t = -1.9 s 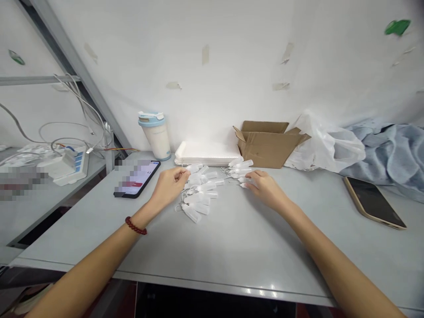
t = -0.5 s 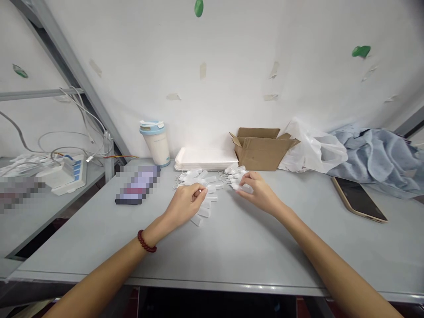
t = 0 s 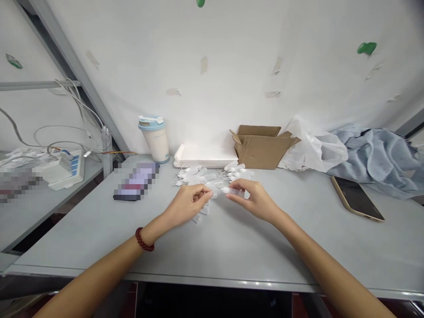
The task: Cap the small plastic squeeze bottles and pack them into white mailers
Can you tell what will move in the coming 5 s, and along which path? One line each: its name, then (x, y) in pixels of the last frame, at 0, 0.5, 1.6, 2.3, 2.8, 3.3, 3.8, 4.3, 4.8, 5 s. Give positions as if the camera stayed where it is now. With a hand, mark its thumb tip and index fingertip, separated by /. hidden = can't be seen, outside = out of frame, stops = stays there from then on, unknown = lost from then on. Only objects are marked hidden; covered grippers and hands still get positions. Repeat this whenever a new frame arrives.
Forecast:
small clear squeeze bottle with white tip: (231, 191) (226, 193) (223, 198) (221, 192) (215, 184) (192, 177) hidden hidden hidden hidden
small clear squeeze bottle with white tip: hidden hidden hidden hidden hidden hidden (245, 173) (244, 174) (224, 186) (223, 187)
left hand: (213, 194)/(211, 200) (211, 188)/(212, 197) (215, 194)/(213, 206) (209, 185)/(210, 191) (203, 183)/(198, 193) (188, 179)/(183, 189) (184, 175)/(181, 185) (192, 178)/(191, 183) (205, 184)/(205, 185) (206, 184)/(207, 189)
right hand: (227, 196)/(230, 193) (225, 196)/(227, 196) (221, 200)/(222, 201) (221, 197)/(221, 191) (226, 189)/(226, 187) (253, 179)/(246, 172) (248, 178)/(245, 172) (248, 176)/(244, 172) (230, 188)/(226, 185) (229, 189)/(225, 186)

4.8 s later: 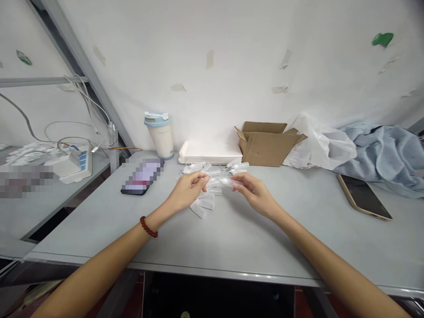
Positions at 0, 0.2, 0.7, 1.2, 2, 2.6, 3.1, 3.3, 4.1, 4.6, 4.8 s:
small clear squeeze bottle with white tip: (229, 182) (229, 183) (228, 186) (228, 190) (227, 190) (226, 190) (200, 167) hidden hidden hidden hidden
small clear squeeze bottle with white tip: hidden hidden hidden hidden hidden hidden (242, 185) (241, 184) (240, 183) (234, 187) (234, 188)
left hand: (210, 179)/(210, 181) (211, 180)/(212, 184) (213, 185)/(216, 188) (212, 191)/(216, 199) (214, 190)/(213, 198) (216, 191)/(215, 199) (189, 171)/(188, 173) (201, 182)/(200, 186) (216, 189)/(215, 182) (220, 187)/(221, 194) (220, 186)/(219, 194)
right hand: (235, 184)/(231, 181) (234, 184)/(230, 182) (232, 187)/(227, 185) (231, 191)/(226, 190) (231, 190)/(226, 188) (230, 190)/(225, 189) (246, 180)/(246, 178) (244, 187)/(244, 184) (240, 183)/(236, 183) (236, 188)/(231, 189) (236, 188)/(231, 189)

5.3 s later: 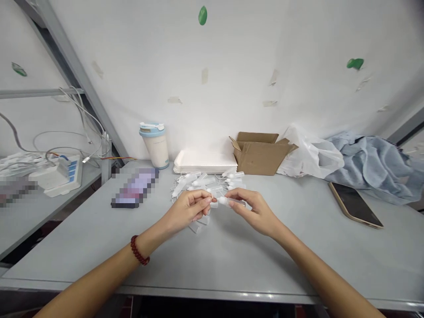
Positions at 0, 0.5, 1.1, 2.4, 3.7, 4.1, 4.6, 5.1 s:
small clear squeeze bottle with white tip: (228, 201) (229, 201) (227, 207) (193, 179) hidden hidden hidden hidden
small clear squeeze bottle with white tip: hidden hidden hidden (237, 189) (226, 197) stops
left hand: (217, 197)/(213, 208) (216, 198)/(215, 207) (216, 207)/(215, 216) (185, 185)/(189, 183) (212, 197)/(216, 208) (213, 200)/(217, 209) (212, 200)/(214, 214) (213, 201)/(217, 211)
right hand: (231, 201)/(225, 203) (231, 200)/(225, 203) (229, 205)/(226, 208) (240, 195)/(235, 190) (234, 190)/(229, 197) (235, 188)/(233, 198) (235, 188)/(237, 202) (236, 188)/(239, 203)

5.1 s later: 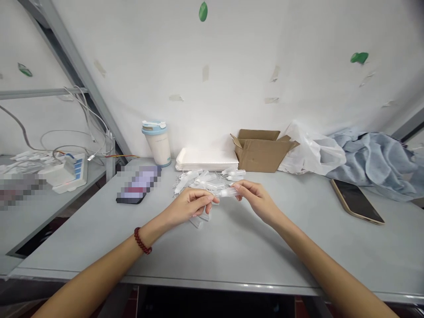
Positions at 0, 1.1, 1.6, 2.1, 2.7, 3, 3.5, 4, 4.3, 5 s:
small clear squeeze bottle with white tip: (228, 193) (222, 202) (205, 184) hidden hidden hidden hidden hidden hidden hidden
small clear squeeze bottle with white tip: hidden hidden hidden (234, 189) (231, 184) (226, 190) (224, 192) (224, 193) (223, 193) (221, 197)
left hand: (214, 197)/(218, 207) (213, 203)/(209, 217) (200, 185)/(202, 193) (186, 179)/(180, 191) (208, 192)/(210, 187) (212, 194)/(214, 199) (212, 191)/(210, 199) (212, 191)/(209, 200) (211, 191)/(209, 201) (212, 196)/(210, 204)
right hand: (236, 185)/(239, 198) (229, 195)/(223, 200) (233, 184)/(233, 183) (240, 193)/(236, 190) (238, 183)/(231, 184) (234, 188)/(227, 190) (231, 190)/(225, 194) (232, 189)/(227, 196) (232, 190)/(225, 195) (228, 193)/(223, 201)

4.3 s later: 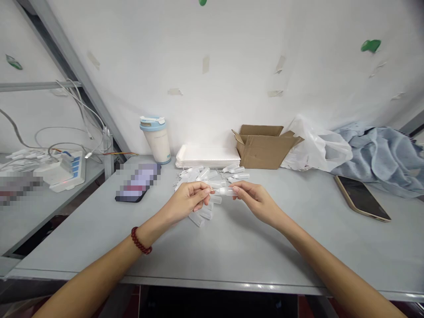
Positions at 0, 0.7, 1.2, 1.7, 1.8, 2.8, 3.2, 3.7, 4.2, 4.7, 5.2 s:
small clear squeeze bottle with white tip: (226, 191) (223, 195) (223, 192) (222, 195) (221, 195) (194, 172) hidden hidden hidden hidden hidden
small clear squeeze bottle with white tip: hidden hidden hidden hidden hidden (236, 182) (236, 182) (229, 187) (229, 190) stops
left hand: (213, 189)/(211, 199) (214, 194)/(212, 202) (212, 190)/(211, 193) (213, 192)/(209, 200) (213, 192)/(208, 202) (186, 169)/(186, 172) (187, 179)/(187, 185) (209, 187)/(209, 182) (216, 194)/(211, 207) (215, 188)/(216, 199) (214, 187)/(214, 200)
right hand: (235, 188)/(227, 192) (231, 191)/(225, 199) (232, 189)/(224, 193) (230, 197)/(221, 194) (229, 198)/(220, 193) (238, 188)/(232, 182) (239, 188)/(232, 186) (241, 179)/(242, 181) (236, 182)/(234, 189) stops

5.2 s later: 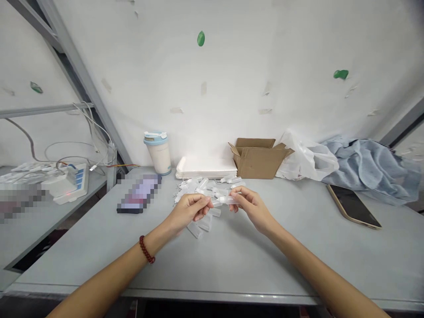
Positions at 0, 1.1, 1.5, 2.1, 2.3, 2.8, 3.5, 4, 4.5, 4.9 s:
small clear squeeze bottle with white tip: (226, 201) (225, 200) (225, 200) (224, 204) (225, 204) (224, 202) (227, 208) (213, 202) hidden hidden
left hand: (212, 197)/(212, 210) (211, 198)/(212, 209) (210, 198)/(211, 210) (212, 200)/(212, 212) (213, 202)/(215, 214) (212, 199)/(215, 211) (217, 209)/(218, 221) (205, 194)/(205, 205) (187, 192)/(177, 202) (195, 196)/(188, 208)
right hand: (232, 193)/(232, 200) (232, 194)/(230, 200) (231, 194)/(231, 202) (229, 197)/(227, 201) (229, 198)/(228, 203) (230, 194)/(230, 203) (231, 196)/(233, 206) (241, 189)/(237, 183) (243, 194)/(239, 190) (249, 185)/(244, 188)

